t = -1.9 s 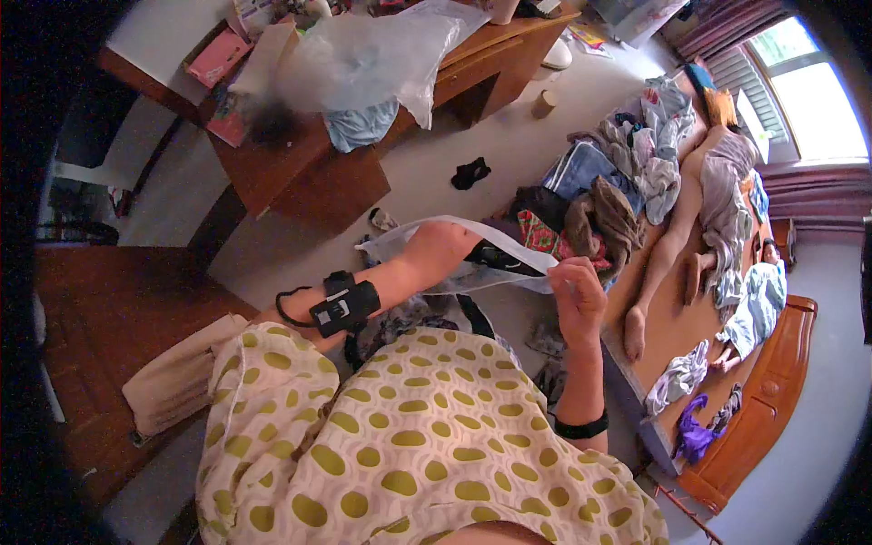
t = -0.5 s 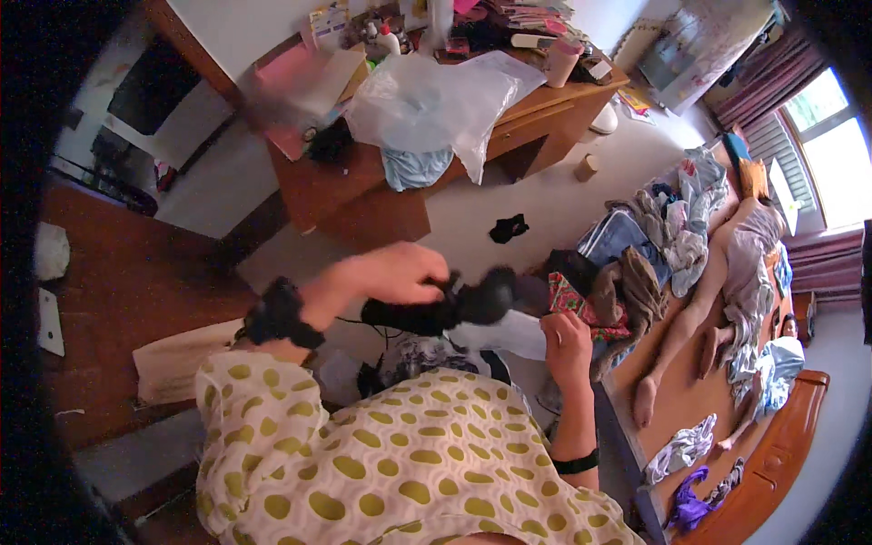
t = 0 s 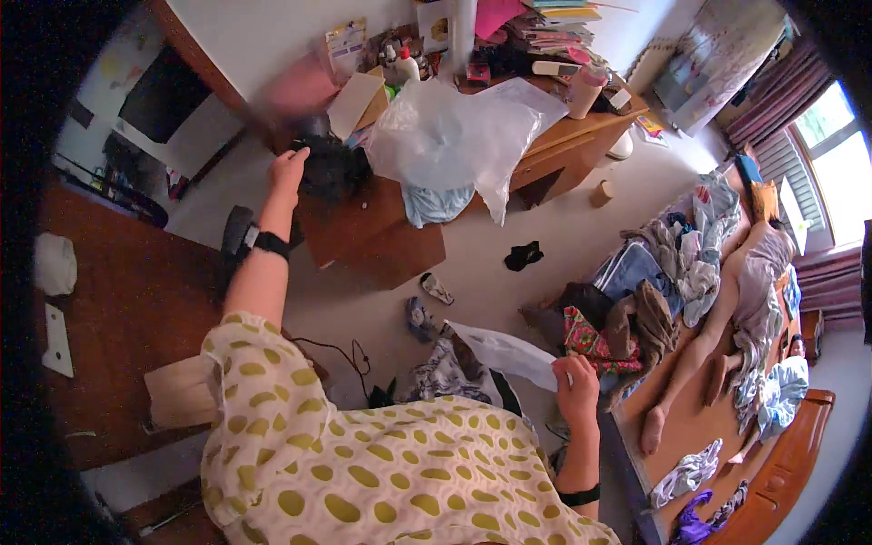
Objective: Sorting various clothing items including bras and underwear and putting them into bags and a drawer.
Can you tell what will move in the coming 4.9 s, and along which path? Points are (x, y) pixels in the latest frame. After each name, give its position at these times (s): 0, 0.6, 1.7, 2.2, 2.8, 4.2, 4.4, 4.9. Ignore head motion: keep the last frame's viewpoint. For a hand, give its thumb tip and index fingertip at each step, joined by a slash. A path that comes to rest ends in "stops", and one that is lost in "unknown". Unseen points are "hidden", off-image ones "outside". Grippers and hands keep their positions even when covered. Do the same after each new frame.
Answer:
translucent plastic zip bag: (504, 354) (503, 332) (562, 379) (584, 493) (643, 512) outside outside outside
black garment: (327, 166) (351, 157) (364, 172) (364, 172) hidden hidden hidden hidden
left hand: (305, 151)/(301, 158) (339, 143)/(337, 145) (530, 353)/(516, 379) (576, 461)/(567, 463) (614, 522)/(618, 523) outside outside outside
right hand: (560, 367)/(561, 367) (562, 350)/(562, 349) (580, 437)/(585, 436) (569, 522)/(574, 523) (604, 521)/(608, 527) outside outside outside

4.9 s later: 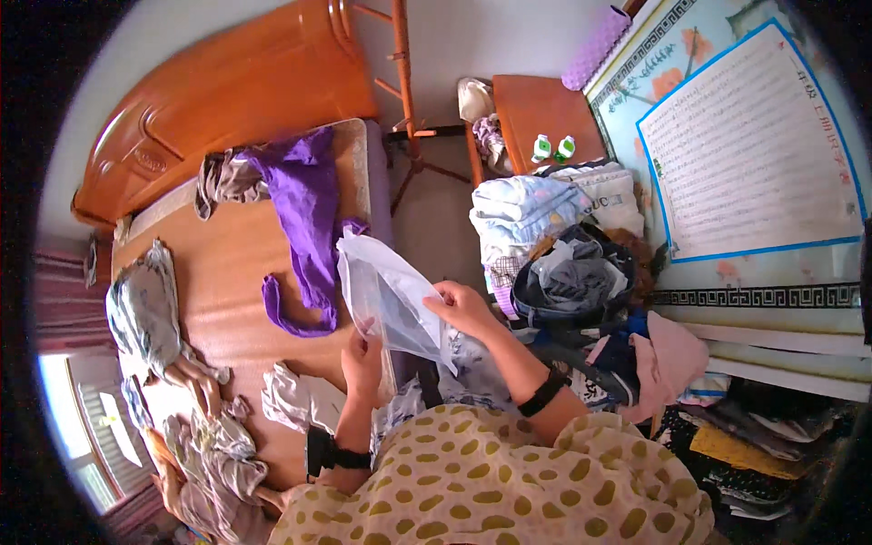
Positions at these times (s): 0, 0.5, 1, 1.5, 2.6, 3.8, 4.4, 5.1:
translucent plastic zip bag: (392, 300) (386, 223) (419, 199) (422, 194) (451, 180) (451, 174) (435, 191) (435, 177)
mauve underwear: (486, 134) (486, 134) (486, 134) (483, 128) (508, 168) (460, 155) (442, 194) (440, 181)
cream bra: (474, 99) (474, 99) (474, 99) (474, 99) (474, 99) (474, 99) (476, 96) (501, 112)
left hand: (374, 338)/(372, 322) (379, 243)/(366, 231) (409, 212)/(405, 206) (413, 204)/(409, 199) (453, 203)/(447, 201) (436, 186)/(438, 183) (424, 205)/(425, 202) (424, 191)/(425, 190)
right hand: (426, 303)/(433, 297) (457, 176)/(456, 183) (474, 137)/(479, 139) (479, 135)/(482, 131) (585, 167)/(553, 153) (469, 150)/(466, 152) (449, 108)/(464, 105) (519, 126)/(530, 119)

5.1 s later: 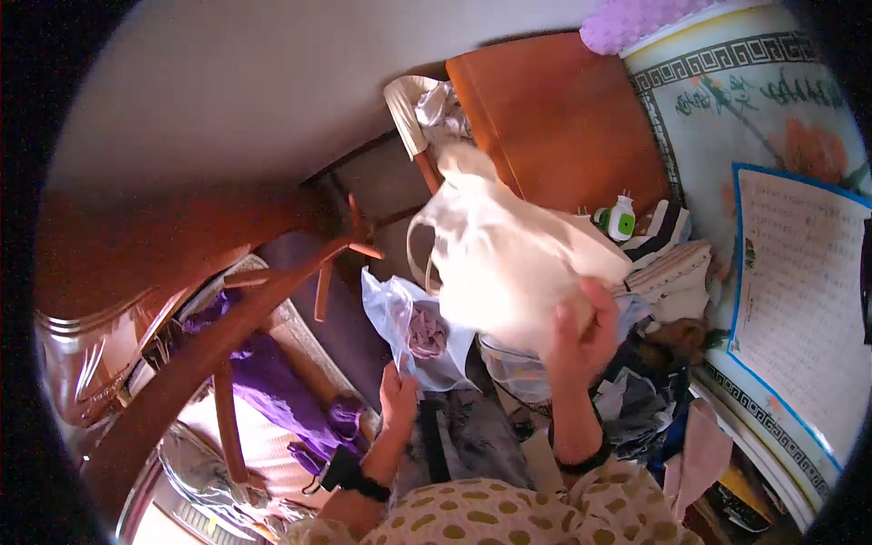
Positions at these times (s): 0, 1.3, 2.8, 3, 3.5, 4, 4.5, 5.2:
translucent plastic zip bag: (416, 327) (447, 312) (431, 347) (432, 352) (433, 348) (427, 346) stops
cream bra: (511, 259) (465, 348) (430, 347) (433, 352) (432, 345) stops
pink-lilac underwear: hidden hidden hidden hidden (488, 209) (611, 301) (546, 328) (562, 334)
left hand: (412, 376)/(411, 364) (433, 372)/(433, 355) (407, 393)/(407, 379) (409, 396)/(410, 383) (411, 392)/(411, 378) (410, 391)/(409, 375) (410, 390)/(410, 377) (394, 391)/(389, 376)
right hand: (560, 310)/(581, 286) (476, 377)/(482, 344) (453, 182)/(464, 180) (465, 180)/(467, 188) (564, 237)/(545, 226) (656, 309)/(630, 276) (599, 323)/(575, 291) (620, 339)/(591, 320)

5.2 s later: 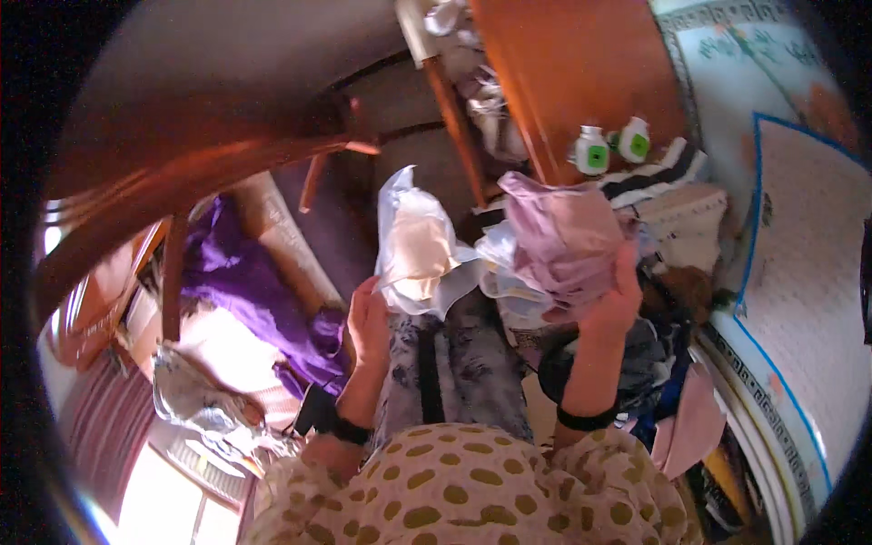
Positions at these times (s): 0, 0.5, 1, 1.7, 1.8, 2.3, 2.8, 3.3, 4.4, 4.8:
translucent plastic zip bag: (420, 248) (306, 310) (266, 345) stops
cream bra: (420, 249) (316, 301) (271, 347) stops
pink-lilac underwear: (563, 238) (533, 254) (449, 292) (383, 324) (387, 318) (385, 350) (372, 319) (355, 348) (376, 318) (386, 337)
left hand: (377, 294)/(374, 278) (275, 370)/(274, 359) (255, 391)/(240, 389) (355, 351)/(342, 332) (345, 349)/(343, 337) (321, 346)/(324, 340) (382, 368)/(368, 361) (296, 372)/(310, 349) (327, 368)/(327, 358) (331, 373)/(338, 363)
right hand: (627, 252)/(596, 228) (601, 250)/(571, 223) (490, 280)/(461, 253) (424, 282)/(374, 288) (438, 270)/(393, 271) (399, 291)/(387, 300) (363, 314)/(361, 308) (407, 313)/(398, 311) (437, 297)/(433, 273) (458, 315)/(461, 306)

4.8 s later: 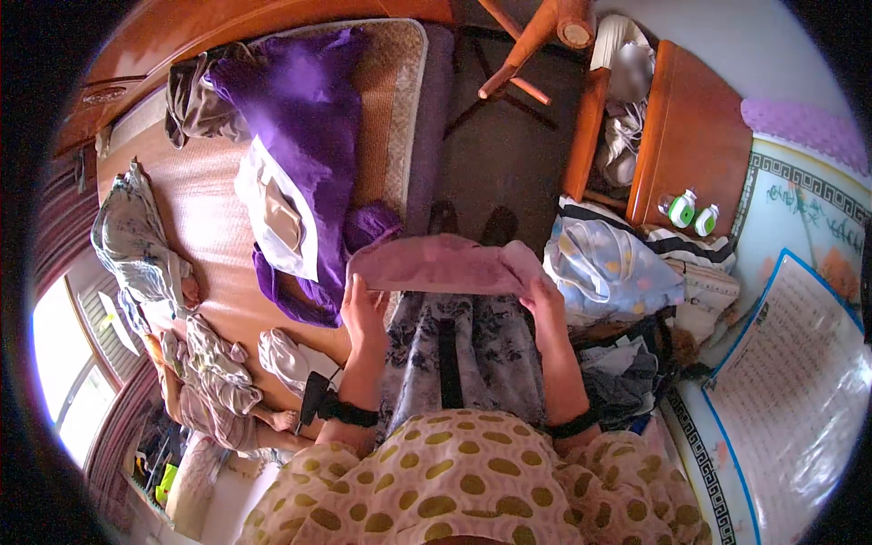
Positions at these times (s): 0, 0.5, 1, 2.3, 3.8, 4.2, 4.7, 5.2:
pink-lilac underwear: (443, 266) (484, 211) (475, 238) (365, 219) (297, 218) stops
wooden drawer: (597, 120) (597, 120) (597, 120) hidden (608, 114) (597, 105) (592, 108) (581, 104)
left hand: (360, 275)/(367, 269) (489, 272)/(485, 250) (463, 278)/(457, 251) (336, 261)/(318, 255) (408, 296)/(396, 269) (451, 306)/(448, 293) (438, 314)/(444, 279) (437, 303)/(445, 276)
right hand: (534, 276)/(527, 272) (490, 264)/(496, 221) (498, 258)/(488, 244) (369, 213)/(373, 197) (582, 159)/(586, 156) (580, 142)/(592, 146) (577, 141)/(588, 142) (564, 136)/(576, 137)

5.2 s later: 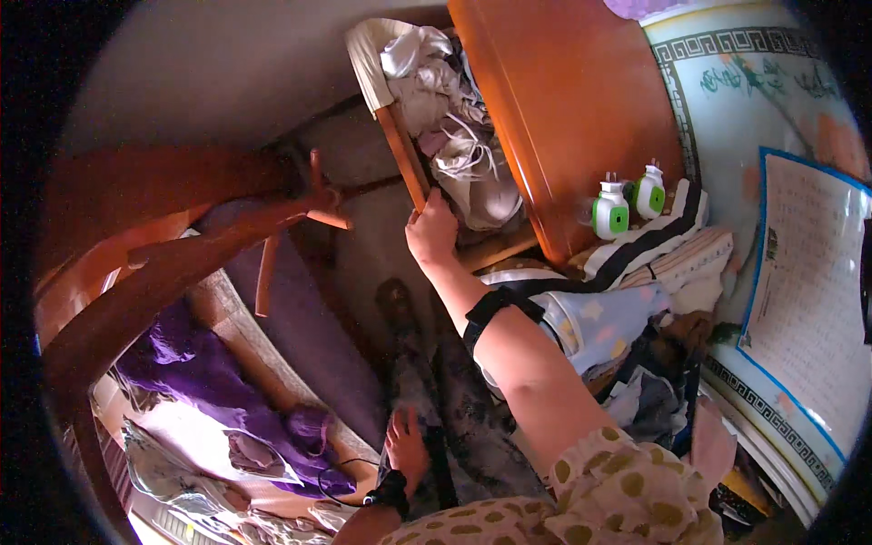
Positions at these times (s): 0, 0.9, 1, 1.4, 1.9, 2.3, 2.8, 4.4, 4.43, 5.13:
wooden drawer: (416, 150) (419, 174) stops
beige bra with thin straps: (474, 174) (471, 170) (459, 175) (449, 195) (447, 126) (414, 126) (411, 144) stops
bunch of lilac and magenta underwear: hidden (453, 219) (453, 219) (453, 219) (453, 219) (453, 219) (479, 190) (455, 158) stops
right hand: (418, 209)/(430, 199) (468, 196)/(483, 168) (465, 204)/(474, 185) (457, 224)/(460, 212) (447, 141)/(461, 119) (431, 121)/(456, 104) (455, 202)/(478, 191) (459, 178)/(475, 164) (459, 185)/(475, 175) (478, 203)/(487, 204)

